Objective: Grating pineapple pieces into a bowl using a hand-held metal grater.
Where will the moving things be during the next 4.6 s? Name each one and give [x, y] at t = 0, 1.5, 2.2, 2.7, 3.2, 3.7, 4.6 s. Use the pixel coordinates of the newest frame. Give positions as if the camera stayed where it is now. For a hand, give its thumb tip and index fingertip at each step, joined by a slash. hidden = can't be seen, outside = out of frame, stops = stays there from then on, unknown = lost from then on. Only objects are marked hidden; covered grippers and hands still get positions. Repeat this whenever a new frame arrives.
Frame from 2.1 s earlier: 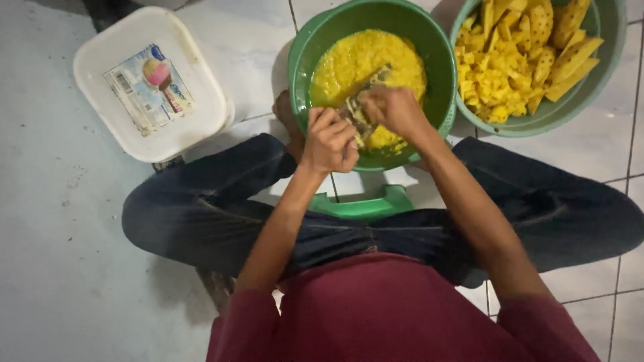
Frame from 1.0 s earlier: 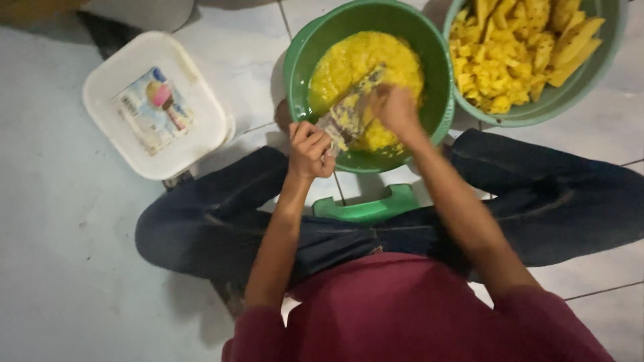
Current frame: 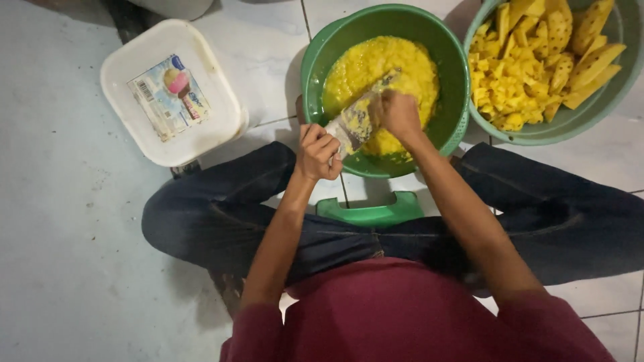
pineapple piece: [377, 108] [386, 97] [381, 87] [388, 99] [368, 115] [404, 83] [398, 83]
right hand: [375, 102]/[379, 103] [381, 92]/[398, 107] [382, 79]/[381, 84] [381, 93]/[386, 94] [368, 113]/[370, 112] [403, 67]/[418, 78] [408, 69]/[402, 77]

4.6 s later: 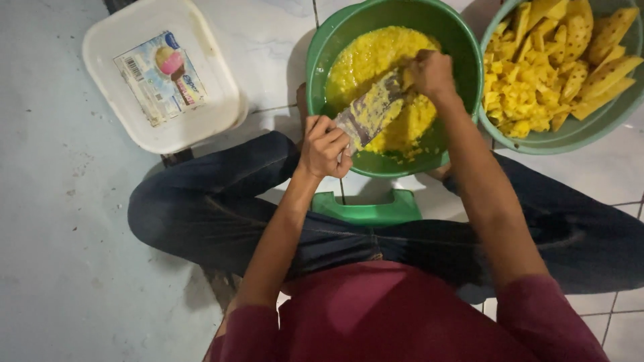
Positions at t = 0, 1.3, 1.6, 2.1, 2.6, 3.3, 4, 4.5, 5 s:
flat metal hand grater: [369, 112] [372, 110] [366, 114] [371, 111] [373, 110] [379, 104] stops
pineapple piece: [408, 76] [417, 82] [397, 82] [408, 75] [436, 71] [402, 106] [406, 84] [380, 105] [383, 99]
left hand: [348, 147]/[341, 149] [350, 146]/[340, 149] [346, 146]/[337, 150] [348, 147]/[345, 150] [349, 148]/[343, 151] [367, 145]/[357, 147] [373, 145]/[363, 147] stops
right hand: [419, 63]/[412, 70] [414, 74]/[420, 82] [397, 66]/[407, 81] [425, 67]/[422, 75] [439, 60]/[436, 68] [399, 107]/[396, 92] [405, 82]/[403, 73] [384, 114]/[380, 111] [387, 105]/[384, 92]

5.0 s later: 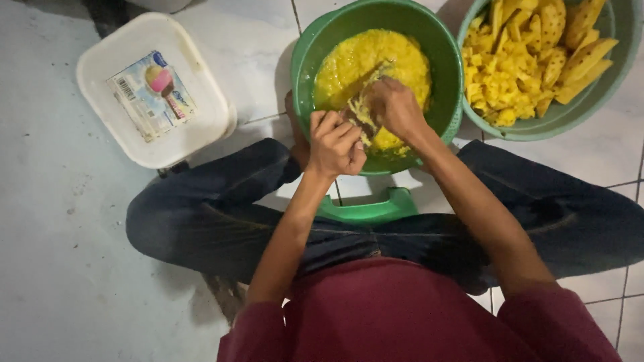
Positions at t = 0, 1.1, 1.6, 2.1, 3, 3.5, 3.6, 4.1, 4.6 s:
pineapple piece: [371, 101] [382, 95] [418, 90] [400, 95] [396, 87] [378, 110] [388, 101] [389, 84] [384, 100]
left hand: [361, 142]/[353, 144] [375, 156]/[353, 147] [383, 168]/[352, 148] [390, 155]/[354, 147] [370, 150]/[355, 147] [371, 143]/[355, 144] [373, 143]/[356, 146] stops
right hand: [375, 106]/[371, 94] [389, 98]/[384, 94] [423, 92]/[420, 78] [400, 98]/[392, 87] [397, 87]/[396, 82] [386, 108]/[379, 108] [391, 108]/[391, 103] [385, 83]/[383, 80] [386, 112]/[381, 99]

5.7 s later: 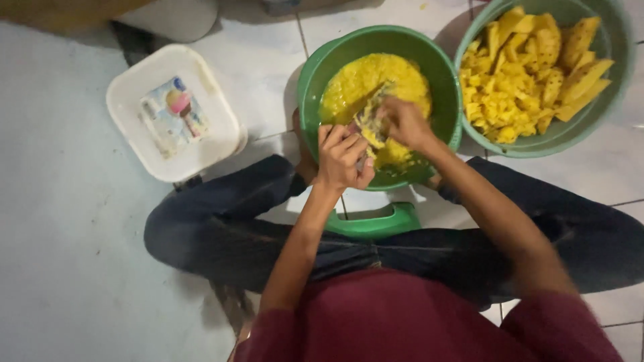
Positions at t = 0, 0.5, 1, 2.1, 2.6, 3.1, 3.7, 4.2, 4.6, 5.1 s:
pineapple piece: [382, 115] [395, 103] [403, 107] [395, 107] [381, 122] [385, 130] [390, 114] [382, 115] [397, 116] [399, 113]
right hand: [382, 119]/[379, 109] [395, 108]/[393, 98] [398, 110]/[397, 89] [397, 119]/[390, 97] [388, 127]/[375, 113] [390, 134]/[381, 122] [393, 120]/[386, 104] [379, 117]/[373, 103] [390, 117]/[401, 105] [394, 111]/[398, 103]

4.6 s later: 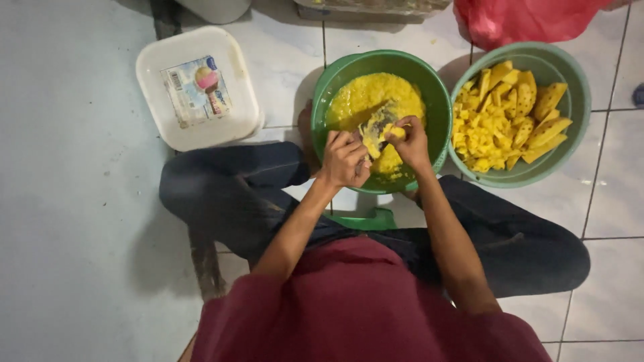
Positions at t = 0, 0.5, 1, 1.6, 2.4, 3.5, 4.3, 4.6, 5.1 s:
pineapple piece: [395, 132] [397, 129] [385, 137] [380, 135] [384, 140] [396, 140] [395, 139] [393, 138] [400, 136]
left hand: [371, 162]/[358, 162] [373, 159]/[363, 160] [370, 158]/[360, 159] [374, 154]/[363, 157] [371, 155]/[360, 158] [374, 151]/[363, 156] stops
right hand: [390, 131]/[401, 123] [394, 127]/[399, 121] [384, 138]/[379, 140] [381, 138]/[378, 138] [387, 143]/[385, 146] [389, 136]/[391, 129] [392, 141]/[389, 129] [390, 144]/[390, 128] [391, 134]/[396, 124]

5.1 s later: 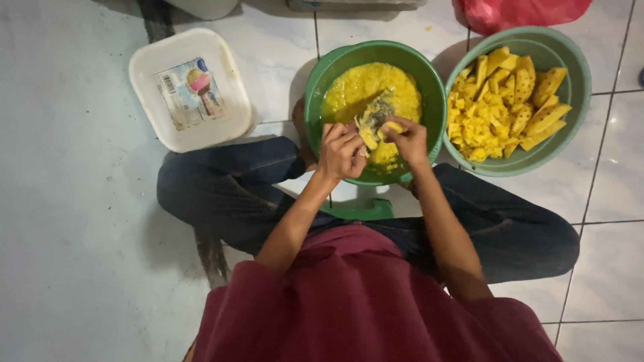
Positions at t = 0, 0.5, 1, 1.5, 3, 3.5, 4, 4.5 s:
pineapple piece: [392, 129] [383, 132] [391, 118] [375, 121] [374, 127] [385, 121] [396, 108] [395, 113]
right hand: [384, 127]/[388, 116] [387, 128]/[381, 123] [395, 116]/[390, 107] [379, 123]/[377, 118] [382, 134]/[373, 118] [388, 126]/[383, 113] [394, 113]/[397, 103] [393, 115]/[397, 108]

